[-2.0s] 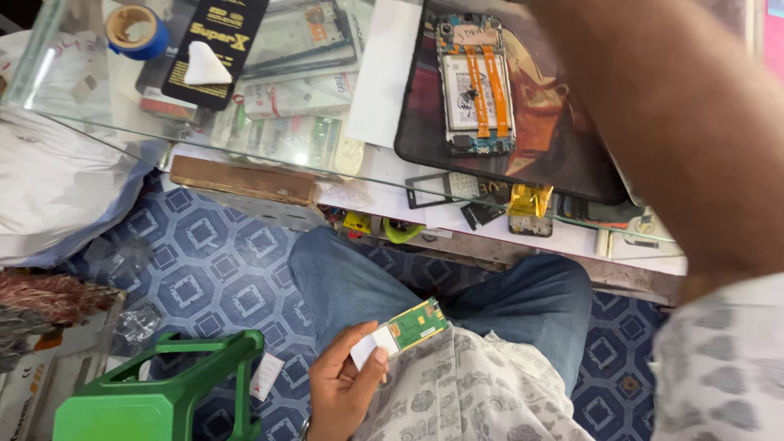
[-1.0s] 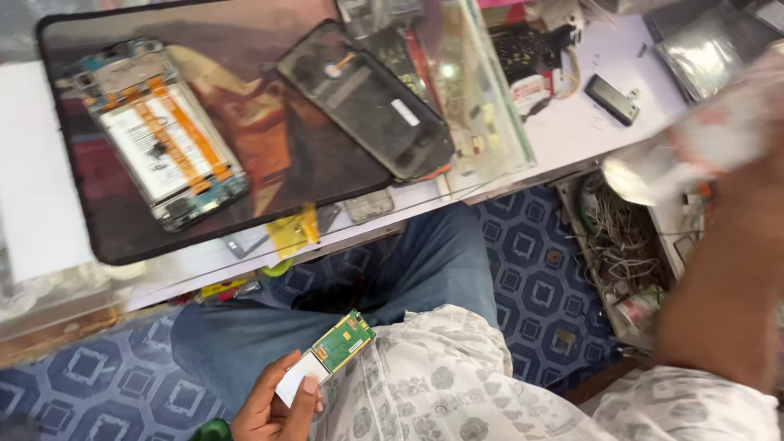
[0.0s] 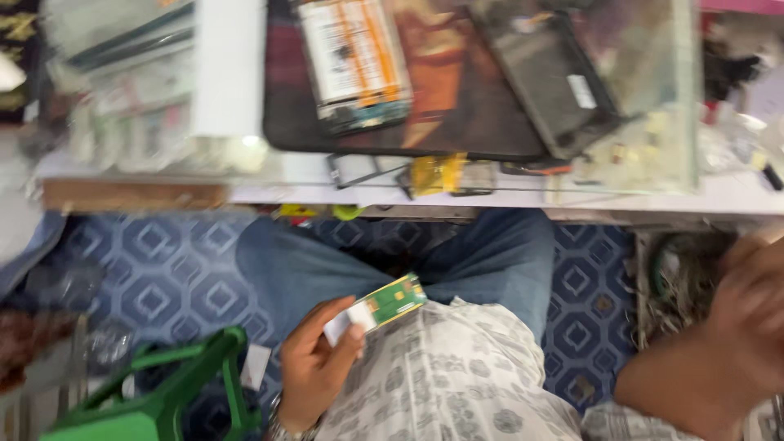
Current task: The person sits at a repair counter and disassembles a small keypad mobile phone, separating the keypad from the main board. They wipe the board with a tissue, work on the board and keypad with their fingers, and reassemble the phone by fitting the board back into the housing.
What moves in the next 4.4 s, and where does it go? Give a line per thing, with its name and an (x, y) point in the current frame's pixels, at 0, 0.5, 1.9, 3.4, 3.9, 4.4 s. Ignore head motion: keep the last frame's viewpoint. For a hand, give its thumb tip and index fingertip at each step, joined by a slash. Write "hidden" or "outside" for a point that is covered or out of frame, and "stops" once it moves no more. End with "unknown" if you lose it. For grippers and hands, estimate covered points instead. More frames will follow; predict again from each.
white tissue: hidden hidden (773, 211) outside outside hidden
right hand: (710, 276)/(722, 262) (403, 126)/(397, 113) outside outside outside outside

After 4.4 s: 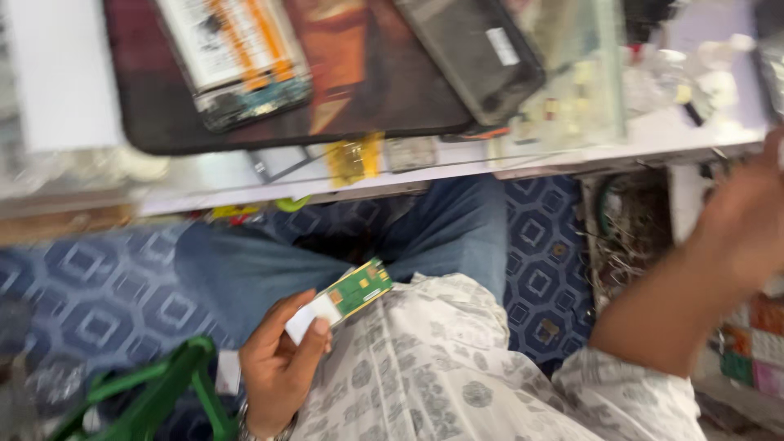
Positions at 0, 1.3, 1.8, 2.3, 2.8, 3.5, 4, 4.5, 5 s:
green phone circuit board with screen: (341, 300) (335, 310) (355, 316) (358, 336) (331, 328) (333, 303) (336, 308) (335, 303) (329, 306)
white tissue: hidden (400, 289) (349, 325) (352, 344) (410, 304) (332, 301) (343, 301) (339, 305) (411, 324)
left hand: (322, 323)/(311, 294) (317, 346)/(301, 308) (325, 356)/(321, 318) (330, 367)/(327, 331) (306, 355)/(295, 318) (303, 346)/(289, 313) (308, 348)/(295, 316) (309, 344)/(293, 312) (306, 341)/(287, 307)
right hand: (758, 138)/(751, 130) (415, 309)/(424, 298) (375, 349)/(364, 343) (386, 342)/(370, 348) (438, 296)/(433, 286) (358, 318)/(348, 325) (366, 336)/(358, 325) (366, 340)/(356, 331) (439, 326)/(429, 290)

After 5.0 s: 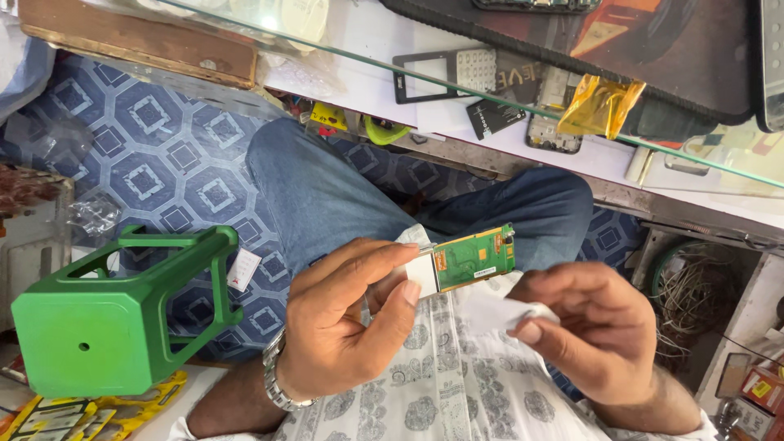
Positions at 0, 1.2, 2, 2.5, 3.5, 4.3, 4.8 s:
green phone circuit board with screen: (451, 265) (478, 254) (479, 247) (477, 247) (466, 264) (415, 306) (477, 290)
white tissue: (502, 314) (463, 256) (462, 257) (457, 259) (534, 297) hidden hidden
left hand: (410, 289)/(408, 248) (424, 285)/(424, 247) (427, 282)/(425, 246) (425, 283)/(426, 243) (418, 292)/(417, 249) (375, 325)/(375, 293) (432, 307)/(438, 265)
right hand: (533, 329)/(539, 288) (484, 296)/(472, 286) (479, 305)/(473, 286) (488, 305)/(474, 295) (578, 281)/(564, 278) (468, 79)/(474, 61) (496, 332)/(524, 253)

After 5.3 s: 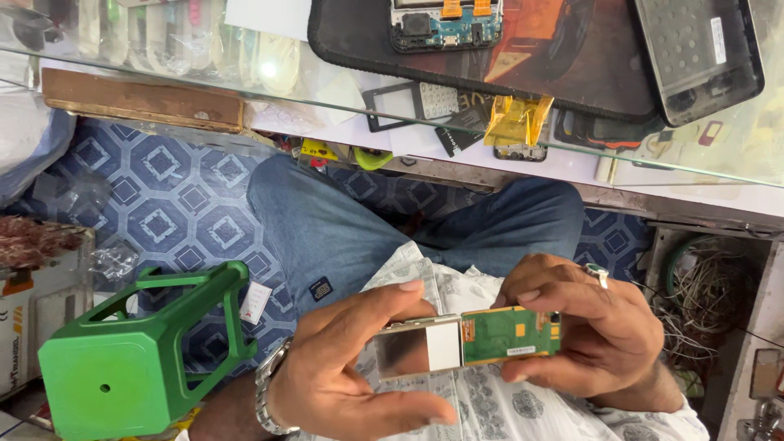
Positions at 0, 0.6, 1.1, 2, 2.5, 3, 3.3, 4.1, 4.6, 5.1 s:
green phone circuit board with screen: (472, 339) (467, 354) (466, 350) (491, 369) (495, 362) (496, 363) (494, 361) (494, 353) (491, 351) (488, 352)
left hand: (434, 420)/(405, 293) (452, 404)/(431, 327) (452, 404)/(425, 326) (440, 385)/(502, 374) (448, 388)/(500, 375) (449, 391)/(504, 373) (448, 388)/(503, 361) (447, 378)/(510, 351) (450, 386)/(497, 348) (446, 388)/(494, 354)
right hand: (504, 381)/(522, 292) (511, 401)/(525, 308) (522, 405)/(500, 293) (572, 363)/(451, 309) (580, 345)/(455, 300) (577, 345)/(454, 302) (579, 338)/(451, 295) (570, 331)/(451, 296) (556, 316)/(450, 292) (551, 320)/(450, 301)

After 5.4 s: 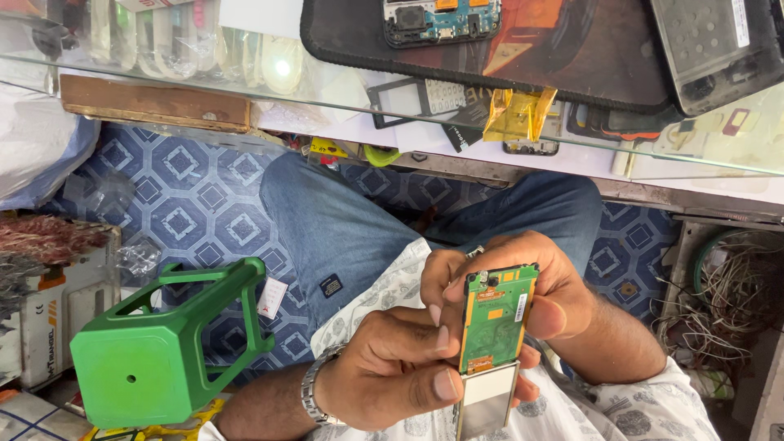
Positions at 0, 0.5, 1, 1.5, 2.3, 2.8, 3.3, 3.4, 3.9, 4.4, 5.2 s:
left hand: (449, 384)/(499, 351) (448, 380)/(499, 348) (445, 375)/(500, 345) (445, 371)/(498, 349) (445, 372)/(493, 350) (447, 370)/(492, 352) (444, 377)/(507, 344) (448, 379)/(508, 347) (451, 388)/(510, 371) (446, 397)/(492, 351) (458, 404)/(496, 354)
right hand: (558, 316)/(454, 299) (557, 314)/(455, 294) (561, 317)/(454, 290) (557, 312)/(453, 289) (557, 315)/(455, 289) (555, 312)/(454, 287) (564, 319)/(459, 292) (567, 323)/(458, 295) (578, 340)/(467, 302) (507, 378)/(540, 352) (490, 393)/(512, 374)

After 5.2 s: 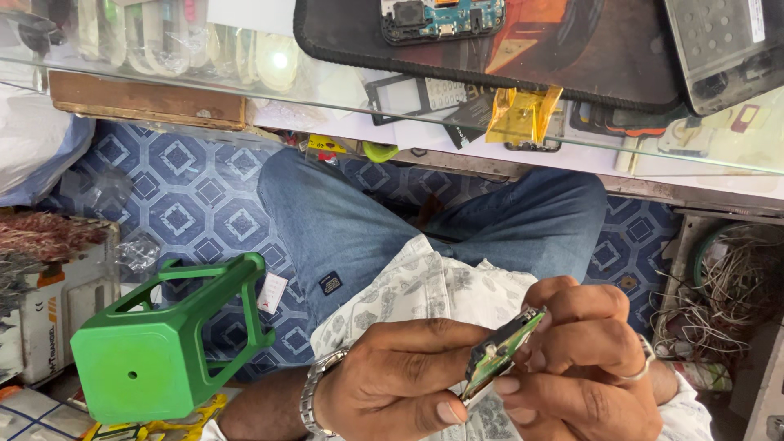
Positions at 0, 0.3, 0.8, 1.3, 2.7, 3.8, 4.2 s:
green phone circuit board with screen: (500, 355) (498, 358) (502, 357) (502, 354) (484, 354) stops
left hand: (456, 413)/(495, 362) (455, 415)/(494, 359) (461, 414)/(494, 358) (461, 410)/(495, 361) (437, 384)/(499, 357) (439, 378)/(505, 338) (439, 378)/(504, 339)
right hand: (488, 401)/(511, 383) (491, 400)/(507, 375) (507, 400)/(509, 375) (512, 399)/(511, 373) (536, 365)/(543, 351) (540, 355)/(532, 342) (541, 355)/(532, 341)

